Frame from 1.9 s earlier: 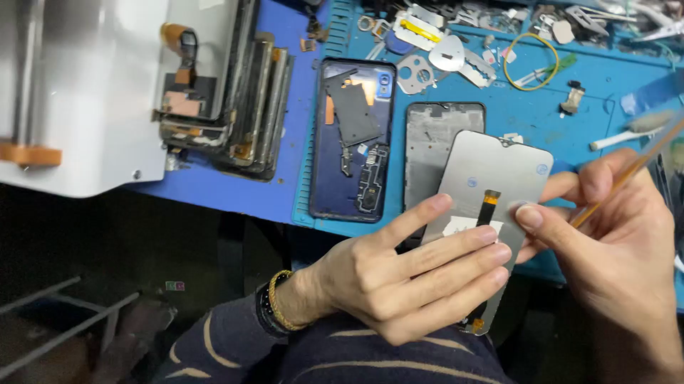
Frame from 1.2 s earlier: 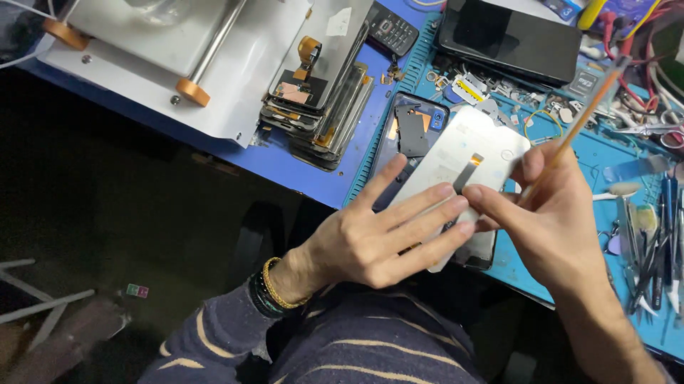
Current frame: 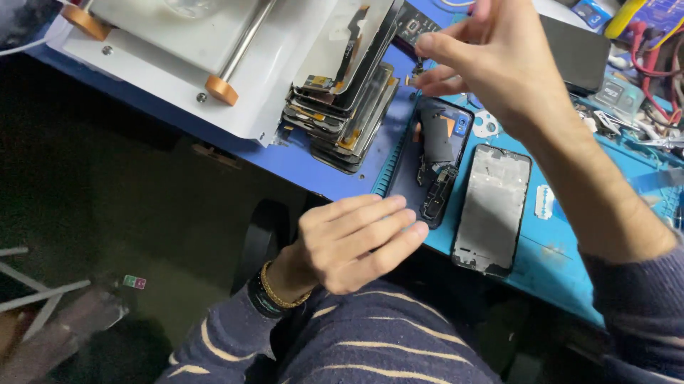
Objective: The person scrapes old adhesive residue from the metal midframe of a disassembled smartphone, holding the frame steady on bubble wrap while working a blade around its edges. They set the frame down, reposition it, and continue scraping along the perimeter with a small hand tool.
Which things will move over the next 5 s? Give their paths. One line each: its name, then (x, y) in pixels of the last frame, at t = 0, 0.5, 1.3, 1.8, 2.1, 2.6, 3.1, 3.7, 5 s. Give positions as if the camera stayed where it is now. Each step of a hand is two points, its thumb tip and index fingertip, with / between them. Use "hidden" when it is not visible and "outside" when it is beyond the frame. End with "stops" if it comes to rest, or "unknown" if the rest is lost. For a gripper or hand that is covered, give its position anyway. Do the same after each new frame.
silver-backed display panel with white label and black flex cable: (344, 45) (363, 38) (338, 28) (322, 34) (327, 30) (318, 38) (322, 39) (326, 27) (335, 33)
thin orange-handled scraping tool: (502, 23) (534, 34) (368, 105) (363, 78) (357, 86) (344, 74) (345, 69) (354, 49) (386, 24)
left hand: (409, 239)/(419, 224) (363, 93)/(363, 60) (315, 72)/(318, 35) (300, 78)/(303, 44) (300, 80)/(298, 49) (283, 85)/(285, 55) (285, 85)/(287, 52) (288, 84)/(288, 51) (315, 94)/(315, 64)
right hand: (426, 39)/(469, 18) (460, 60)/(506, 43) (389, 82)/(358, 57) (382, 61)/(365, 33) (356, 62)/(352, 39) (352, 56)/(355, 45) (347, 52)/(349, 38) (362, 21)/(370, 16) (401, 31)/(370, 28)

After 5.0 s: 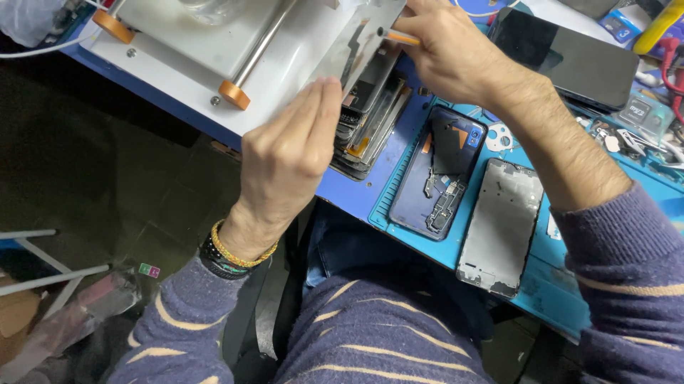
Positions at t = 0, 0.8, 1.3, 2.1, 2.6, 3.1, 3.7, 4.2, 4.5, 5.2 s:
silver-backed display panel with white label and black flex cable: (351, 45) (373, 61) (380, 73) stops
thin orange-handled scraping tool: (401, 37) hidden hidden (604, 300) (602, 293) (591, 305) (578, 318) stops
left hand: (329, 104)/(330, 75) (370, 132)/(345, 85) (405, 230)/(422, 216) (471, 288)/(486, 278) (473, 289)/(489, 279) (477, 286)/(483, 278) (482, 287)/(488, 277) (478, 286)/(488, 273) (478, 284)/(488, 273) (471, 284)/(480, 272)
right hand: (416, 43)/(385, 40) (502, 70)/(455, 46) unknown

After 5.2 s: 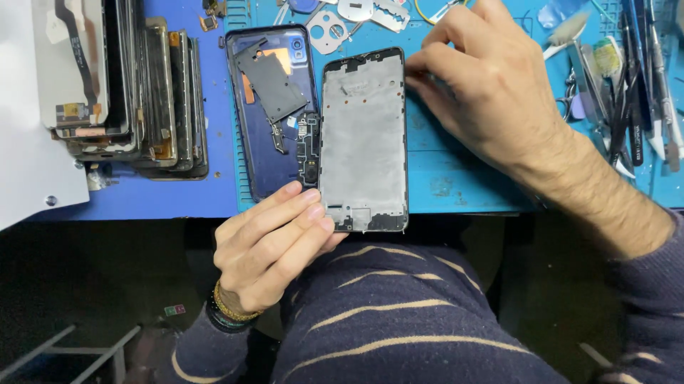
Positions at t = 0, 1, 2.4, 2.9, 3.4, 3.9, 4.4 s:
thin orange-handled scraping tool: (509, 168) (509, 168) (509, 168) (509, 168) (512, 147) (564, 84) (567, 113)
smartphone metal midframe: (363, 140) (361, 141) (359, 136) (384, 143) (388, 144) (404, 149) (411, 152)
left hand: (342, 224)/(327, 216) (342, 226)/(328, 216) (336, 225)/(332, 222) (384, 237)/(380, 230) (360, 234)/(367, 221) (409, 248)/(405, 240) (420, 250)/(422, 241)
right hand: (420, 84)/(425, 72) (551, 89)/(549, 86) outside (573, 268)/(581, 259) (513, 173)/(536, 151) (569, 118)/(596, 100) (451, 113)/(446, 66)

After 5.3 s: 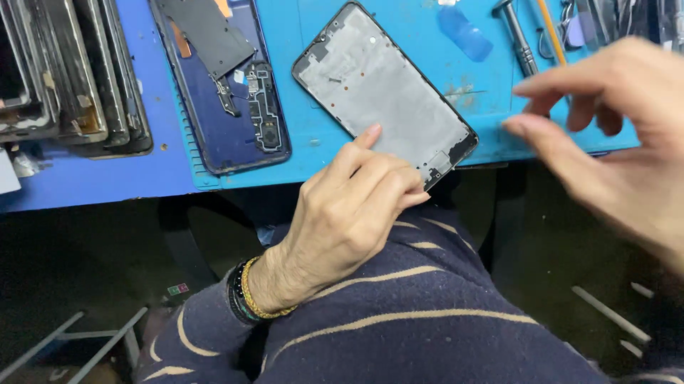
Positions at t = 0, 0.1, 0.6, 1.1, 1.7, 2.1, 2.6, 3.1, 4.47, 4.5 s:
smartphone metal midframe: (385, 96) (392, 101) (392, 101) (418, 135) (471, 125) (447, 130) (481, 121) (446, 108) (415, 105) (414, 105)
left hand: (421, 194)/(412, 180) (423, 191)/(412, 180) (443, 178)/(446, 168) (404, 206)/(471, 91) (471, 176)/(493, 82) (442, 177)/(472, 86) (501, 167)/(499, 69) (481, 166)/(511, 44) (343, 179)/(312, 143) (342, 176)/(313, 140)
right hand: (511, 116)/(527, 82) (510, 154)/(524, 124) (456, 176)/(474, 158) (577, 229)/(561, 210) (560, 217)/(554, 217) (605, 231)/(602, 226) (674, 229)/outside (612, 201)/(617, 176) (463, 140)/(435, 129) (463, 141)/(435, 130)

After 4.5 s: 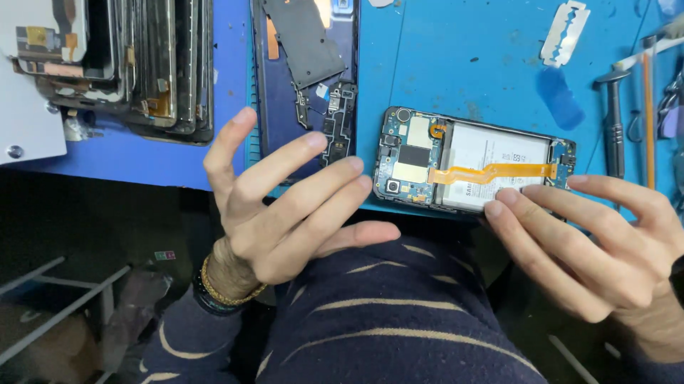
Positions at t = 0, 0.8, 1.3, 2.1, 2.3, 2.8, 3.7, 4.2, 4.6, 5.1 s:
smartphone metal midframe: (473, 166) (472, 156) (474, 161) (493, 105) (482, 100) (479, 88) hidden hidden (489, 101) (489, 101)
left hand: (382, 228)/(362, 184) (379, 200)/(379, 167) (315, 295)/(282, 259) (195, 278)/(142, 282) (105, 252)/(13, 265) (145, 230)/(92, 233) unknown
right hand: (516, 220)/(491, 201) (507, 216)/(491, 200) (521, 201)/(527, 185) (573, 66)/(577, 52) (554, 72)/(564, 53) (557, 55)/(572, 26) unknown

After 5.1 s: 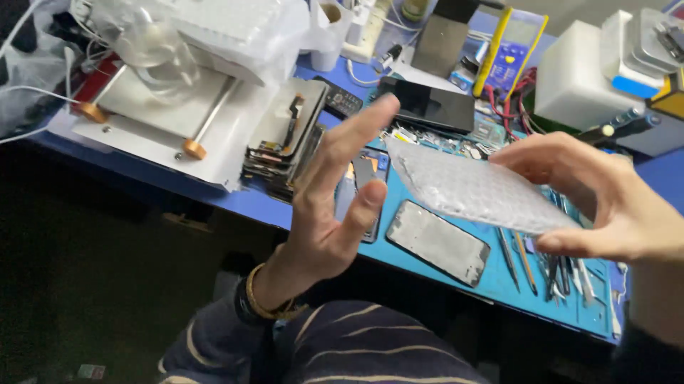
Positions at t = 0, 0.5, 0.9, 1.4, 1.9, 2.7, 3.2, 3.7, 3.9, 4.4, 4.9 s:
smartphone metal midframe: (437, 243) (437, 243) (437, 243) (437, 243) (437, 243) (437, 243) (437, 243) (437, 243) (437, 243) (445, 284) (428, 229)
bubble wrap pouch: (481, 190) (554, 236) (535, 245) (563, 254) (633, 259) (637, 271) (624, 265) (606, 278) (603, 275) (550, 287) (461, 306)
replacement display panel with flex cable: (481, 190) (540, 231) (523, 240) (491, 226) (459, 143) (446, 115) (450, 125) hidden hidden hidden hidden
left hand: (381, 184)/(384, 117) (448, 219)/(457, 201) (446, 224)/(445, 212) (460, 210)/(459, 218) (416, 123)/(425, 137) (416, 92)/(416, 101) (415, 111)/(402, 120) (457, 205)/(436, 187) (432, 307)/(469, 249) (434, 304)/(478, 235) (405, 266)/(399, 202)
right hand: (538, 248)/(504, 156) (531, 279)/(598, 218) (524, 280)/(590, 237) (554, 290)/(605, 239) (607, 301)/(652, 254) (609, 311)/(679, 265) (607, 311)/(659, 266) (613, 348)/(596, 338) (616, 346)/(605, 337) unknown

